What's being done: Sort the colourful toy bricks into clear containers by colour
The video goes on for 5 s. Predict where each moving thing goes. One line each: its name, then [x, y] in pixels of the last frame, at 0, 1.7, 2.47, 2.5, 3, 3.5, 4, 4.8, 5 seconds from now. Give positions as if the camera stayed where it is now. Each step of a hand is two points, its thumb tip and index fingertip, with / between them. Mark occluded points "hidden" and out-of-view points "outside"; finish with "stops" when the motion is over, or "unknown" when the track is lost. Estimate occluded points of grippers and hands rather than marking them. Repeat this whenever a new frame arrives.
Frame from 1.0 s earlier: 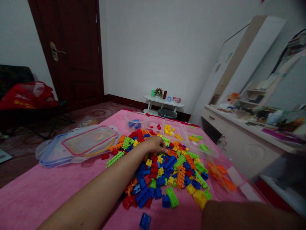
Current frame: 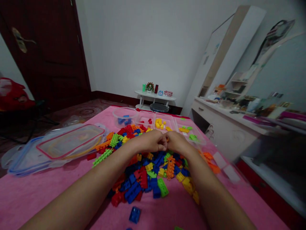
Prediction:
long orange toy brick: [171, 167] [211, 143] hidden hidden hidden hidden hidden hidden hidden
orange toy brick: hidden [169, 128] [206, 127] [209, 130] hidden hidden hidden hidden hidden
left hand: [162, 149]/[166, 152] [167, 123]/[165, 129] [161, 115]/[162, 116] [159, 113]/[160, 114] [133, 105]/[131, 101] [140, 119]/[139, 117] [132, 142]/[134, 139] [144, 119]/[144, 117] [144, 116]/[143, 118]
right hand: [163, 145]/[162, 143] [215, 142]/[215, 137] [200, 132]/[203, 130] [204, 134]/[207, 132] [168, 152]/[167, 144] [168, 156]/[166, 146] [144, 149]/[146, 145] [145, 143]/[143, 138] [146, 142]/[144, 139]

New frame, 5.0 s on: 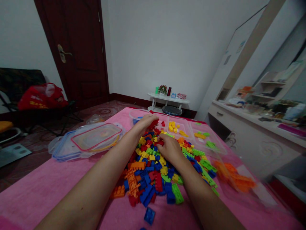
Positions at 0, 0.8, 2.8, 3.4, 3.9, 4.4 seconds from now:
pile of mixed toy bricks: [157, 167] [157, 167] [157, 167] [164, 162] [166, 160] [169, 163]
handful of red bricks: [154, 124] [158, 119] [160, 116] [163, 123] stops
left hand: [160, 119]/[158, 120] [162, 120]/[161, 118] [168, 105]/[165, 108] [151, 117]/[152, 115] [133, 134]/[136, 133] unknown
right hand: [160, 145]/[158, 142] [157, 147]/[155, 141] [200, 118]/[197, 117] [105, 227]/[101, 196] [154, 161]/[150, 160] outside

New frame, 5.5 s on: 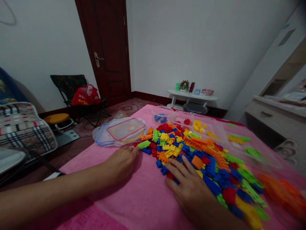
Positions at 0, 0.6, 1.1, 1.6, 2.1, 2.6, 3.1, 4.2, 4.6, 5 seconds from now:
pile of mixed toy bricks: [196, 160] [196, 166] stops
handful of orange bricks: hidden [201, 145] [207, 137] [199, 134] [193, 126] [193, 132] [188, 128] [190, 126] [195, 127] [202, 130]
right hand: [169, 188]/[165, 182] [206, 136]/[199, 134] [211, 143]/[210, 142] [213, 158]/[210, 150] [208, 130]/[208, 128] [215, 120]/[213, 121] [240, 145]/[246, 147] [196, 124]/[196, 120] [189, 133]/[191, 126] [193, 139]/[192, 135]

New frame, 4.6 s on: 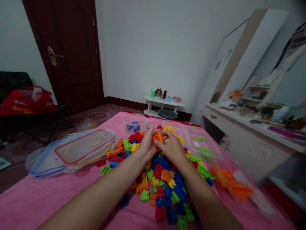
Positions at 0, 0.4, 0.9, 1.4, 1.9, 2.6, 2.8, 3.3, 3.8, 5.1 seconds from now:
handful of orange bricks: [159, 137] [164, 140] [180, 144] [177, 136] [178, 134] [221, 176] stops
handful of green bricks: hidden hidden hidden hidden hidden hidden hidden [171, 137] [158, 146] [200, 133]
left hand: [155, 126]/[163, 129] [158, 128]/[162, 129] [158, 130]/[157, 124] [165, 128]/[164, 132] [169, 130]/[169, 136] [169, 136]/[169, 141] [168, 137]/[168, 140] [139, 132]/[143, 131] [126, 148]/[128, 141] [146, 123]/[146, 123]
right hand: [156, 142]/[159, 134] [159, 147]/[158, 143] [177, 151]/[179, 149] [172, 142]/[170, 136] [171, 138]/[175, 136] [226, 165]/[218, 158] [205, 166]/[202, 165] [170, 143]/[170, 136] [158, 148]/[157, 141] [197, 130]/[202, 128]

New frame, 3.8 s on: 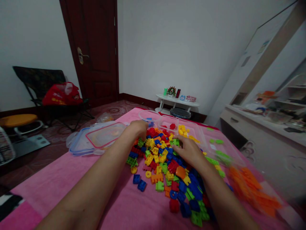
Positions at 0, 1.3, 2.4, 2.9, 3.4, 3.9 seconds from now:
handful of green bricks: [175, 142] [220, 134] [218, 140] stops
left hand: [144, 141]/[145, 135] [164, 119]/[164, 120] [152, 131]/[151, 129] [164, 124]/[163, 127] [162, 141]/[165, 135] [162, 140]/[165, 139]
right hand: [174, 145]/[173, 138] [219, 132]/[223, 130] [171, 148]/[168, 135] [168, 148]/[164, 142] [176, 151]/[171, 145] [177, 152]/[168, 148]

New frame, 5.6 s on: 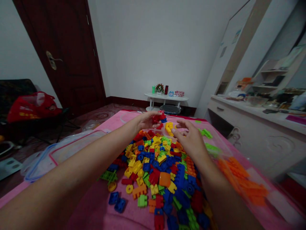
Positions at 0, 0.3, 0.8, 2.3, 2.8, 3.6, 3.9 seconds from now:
small bunch of red bricks: [159, 118] [165, 127] [150, 126] stops
small blue toy brick: [164, 120] [167, 124] [173, 132] hidden hidden hidden hidden
left hand: [165, 117]/[164, 119] [167, 127]/[167, 128] [166, 117]/[163, 115] [130, 129]/[132, 131] [128, 133]/[131, 135] [144, 139]/[142, 136] [142, 139]/[142, 135]
right hand: [173, 129]/[175, 122] [169, 134]/[172, 126] [170, 133]/[170, 129] [162, 139]/[158, 135] [163, 137]/[159, 135] [165, 140]/[161, 140] [167, 160]/[165, 155]

